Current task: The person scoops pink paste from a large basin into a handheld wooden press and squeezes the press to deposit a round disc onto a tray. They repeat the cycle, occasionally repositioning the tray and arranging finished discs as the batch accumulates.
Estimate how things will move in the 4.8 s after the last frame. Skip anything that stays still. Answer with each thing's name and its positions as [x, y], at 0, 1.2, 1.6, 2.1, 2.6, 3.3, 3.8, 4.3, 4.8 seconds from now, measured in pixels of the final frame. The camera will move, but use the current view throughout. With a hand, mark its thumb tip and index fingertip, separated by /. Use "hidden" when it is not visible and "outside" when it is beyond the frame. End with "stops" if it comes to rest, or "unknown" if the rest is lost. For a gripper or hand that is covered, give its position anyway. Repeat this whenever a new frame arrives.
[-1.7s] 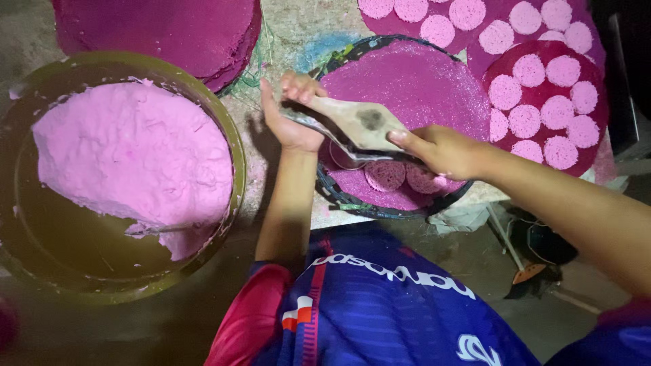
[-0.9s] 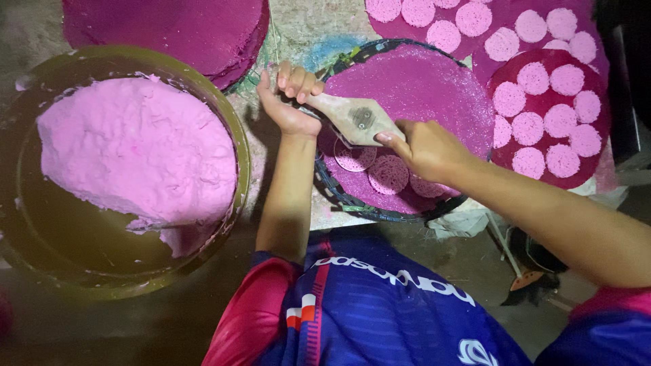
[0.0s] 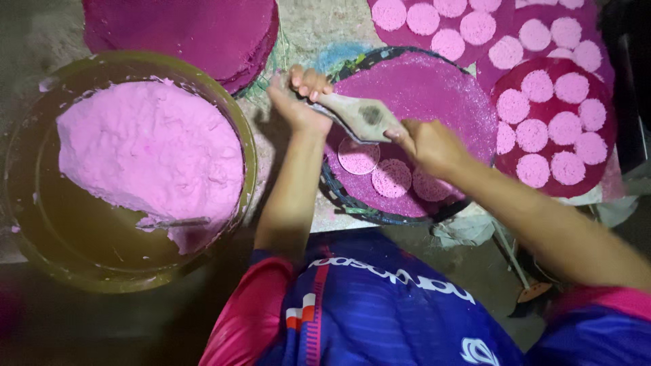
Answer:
wooden hand press with brass nozzle: [364, 119] [402, 191] [416, 278] [249, 243] [48, 239] outside outside outside outside
olive plastic basin of pink paste: [130, 171] [130, 171] [130, 171] [130, 171] [105, 153] [117, 146] [61, 138] stops
left hand: [280, 69]/[298, 82] [400, 207]/[418, 165] [364, 293]/[382, 269] [132, 290]/[185, 255] [100, 256]/[112, 250] outside [41, 166]/[38, 166] [28, 180]/[31, 174] [38, 169]/[35, 163]
right hand: [389, 132]/[402, 135] [441, 235]/[459, 201] [491, 303]/[469, 251] [385, 196]/[386, 178] [182, 72]/[150, 15] [256, 146]/[258, 146] [165, 233]/[108, 210] [139, 227]/[94, 201] [154, 165]/[120, 114]

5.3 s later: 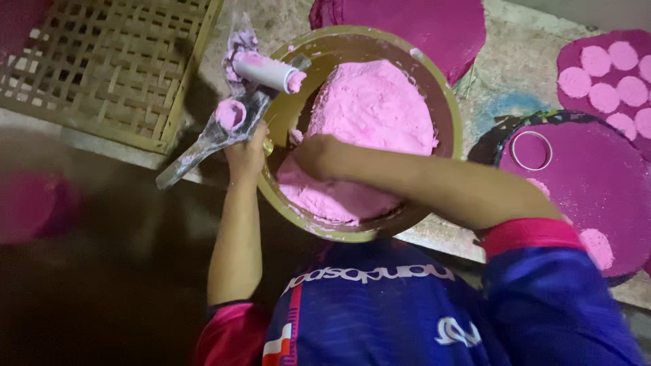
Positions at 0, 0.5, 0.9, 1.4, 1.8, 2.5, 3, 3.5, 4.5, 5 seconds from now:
wooden hand press with brass nozzle: [239, 94] [241, 93] [240, 89] [242, 87] [252, 89] [242, 86] [259, 96] [337, 137] [306, 100] [322, 138]
long narrow spatula: [296, 140] [324, 141] [326, 140] [374, 208] [347, 174] [362, 192] [350, 169] [369, 144] [356, 139] [353, 157]
left hand: [262, 122]/[263, 122] [264, 120]/[262, 114] [262, 116]/[262, 117] [263, 119]/[264, 120] [273, 114]/[262, 100] [265, 113]/[261, 115] [282, 118]/[264, 99] [348, 161]/[330, 115] [323, 118]/[298, 89] [334, 161]/[325, 115]
right hand: [301, 172]/[308, 170] [351, 145]/[343, 132] [352, 144]/[352, 141] [393, 228]/[402, 215] [402, 184]/[376, 168] [371, 223]/[344, 186] [406, 184]/[383, 170] [408, 169]/[392, 148] [376, 160]/[370, 137] [373, 163]/[363, 156]

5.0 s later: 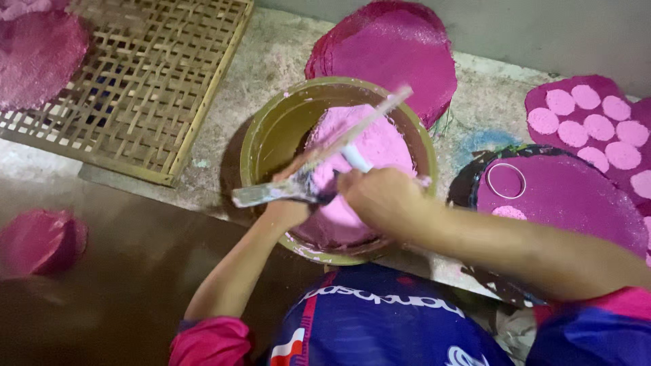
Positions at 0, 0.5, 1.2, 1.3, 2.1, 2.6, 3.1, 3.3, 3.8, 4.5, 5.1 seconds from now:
wooden hand press with brass nozzle: [315, 171] [309, 166] [263, 135] [266, 135] [295, 151] [504, 224] [602, 312] [608, 290] [606, 272] outside [599, 268]
long narrow spatula: [341, 185] [336, 178] [308, 204] [320, 191] [350, 224] stops
thin white ring mold: [506, 180] [506, 180] [506, 180] [506, 180] [506, 180] [506, 180] [506, 180] [506, 180] [506, 180] [499, 236] [516, 240]
round black basket tray topped with magenta mesh: [557, 224] [557, 224] [557, 224] [557, 224] [557, 224] [557, 224] [557, 224] [557, 224] [548, 242] [547, 226] [578, 221]
left hand: [326, 191]/[318, 151] [308, 193]/[308, 152] [283, 153]/[257, 121] [286, 148]/[268, 121] [294, 195]/[290, 159] [463, 258]/[470, 237] [564, 311]/[567, 290] [563, 306]/[576, 283] [460, 183]/[459, 184] [476, 259]/[475, 209] [542, 229]/[519, 183]
right hand: [359, 191]/[351, 185] [352, 192]/[355, 186] [340, 218]/[320, 194] [353, 205]/[335, 182] [354, 163]/[369, 119] [633, 206]/[568, 128] [640, 345]/outside outside [568, 339]/[583, 291] [636, 352]/[616, 301] outside/[571, 302]

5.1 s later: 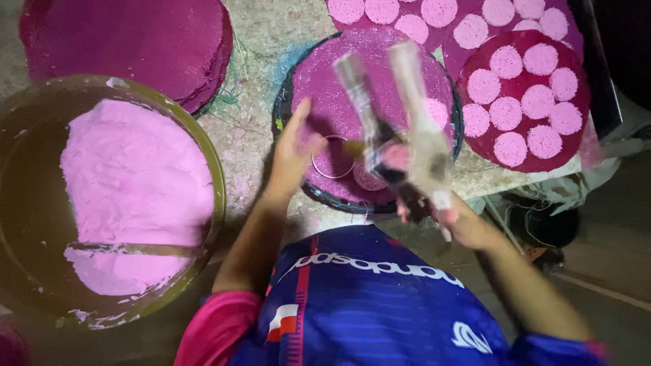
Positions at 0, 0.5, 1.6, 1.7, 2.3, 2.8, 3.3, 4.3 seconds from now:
wooden hand press with brass nozzle: [402, 153] [362, 143] [326, 135] [332, 137] [341, 119] [419, 108] [465, 108] [312, 96]
thin white ring mold: [333, 157] [333, 157] [333, 157] [333, 157] [333, 157] [331, 153] [317, 109] [315, 113]
left hand: [335, 141]/[311, 92] [268, 103]/[279, 86] [239, 89]/[250, 90] [247, 94]/[257, 93] [256, 77]/[267, 76] [337, 179]/[320, 134] [326, 131]/[301, 76] [209, 66]/[237, 74]
right hand: [449, 214]/[397, 192] [408, 144]/[412, 188] [355, 148]/[365, 165] [358, 146]/[384, 178] [369, 132]/[387, 151] [477, 152]/[403, 142] [507, 158]/[439, 134] [336, 96]/[370, 122]

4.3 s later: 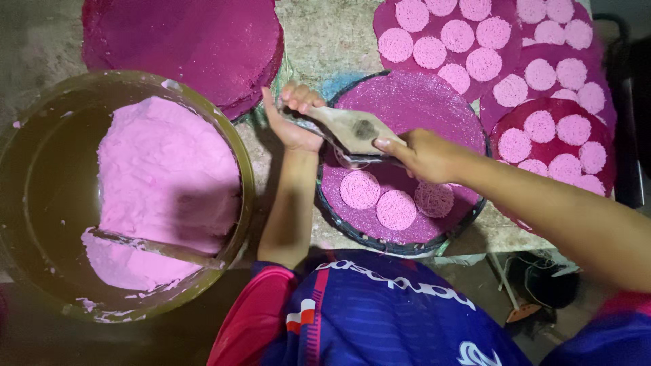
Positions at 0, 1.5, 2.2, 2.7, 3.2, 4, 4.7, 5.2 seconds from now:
wooden hand press with brass nozzle: [354, 134] [350, 124] [539, 171] [422, 287] [370, 361] [13, 213] [28, 215] [36, 211]
long narrow spatula: [158, 248] [158, 248] [158, 248] [158, 248] [158, 248] [109, 236] [99, 203] [106, 215]
thin white ring mold: [352, 151] [352, 151] [378, 147] [401, 148] stops
left hand: [261, 88]/[285, 101] [255, 79]/[282, 77] [384, 168]/[367, 117] [430, 273]/[443, 240] [321, 353]/[346, 333] [62, 233]/[55, 222] [74, 225]/[52, 213] [87, 224]/[67, 212]
right hand: [379, 141]/[404, 169] [375, 143]/[388, 140] [555, 226]/[500, 199] [497, 327]/[511, 274] outside/[442, 359] [175, 231]/[172, 218] [136, 185]/[150, 178] [145, 209]/[156, 204]

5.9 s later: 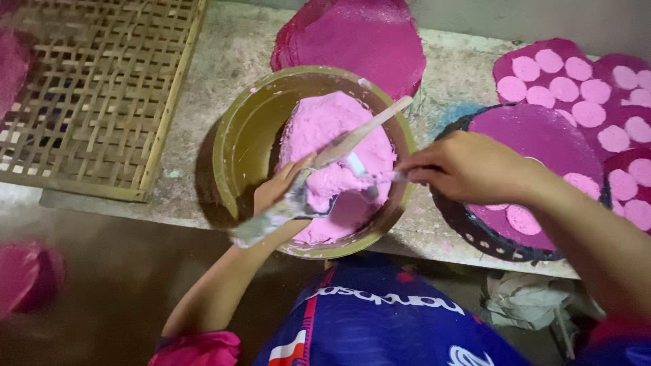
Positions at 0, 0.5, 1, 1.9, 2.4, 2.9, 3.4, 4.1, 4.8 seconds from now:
wooden hand press with brass nozzle: [315, 178] [314, 172] [319, 165] [295, 138] [274, 110] [465, 224] [549, 294] outside [584, 207]
long narrow spatula: [374, 179] [370, 184] [372, 168] [338, 190] [329, 200] [338, 229] stops
thin white ring mold: [531, 165] [531, 165] [531, 165] [531, 165] [531, 165] [531, 165] [531, 165] [532, 183] [565, 183]
left hand: [331, 201]/[316, 152] [331, 185]/[327, 158] [331, 182]/[316, 133] [312, 144]/[276, 109] [289, 136]/[273, 117] [422, 272]/[433, 251] [530, 291]/[519, 266] [511, 188]/[523, 173] [552, 153]/[567, 149]
right hand: [413, 178]/[396, 169] [439, 204]/[421, 184] [462, 197]/[436, 171] [370, 220]/[355, 188] [368, 230]/[354, 203] [572, 206]/[491, 156] [622, 327]/[630, 323] [634, 281]/[616, 241] [641, 245]/[564, 252]

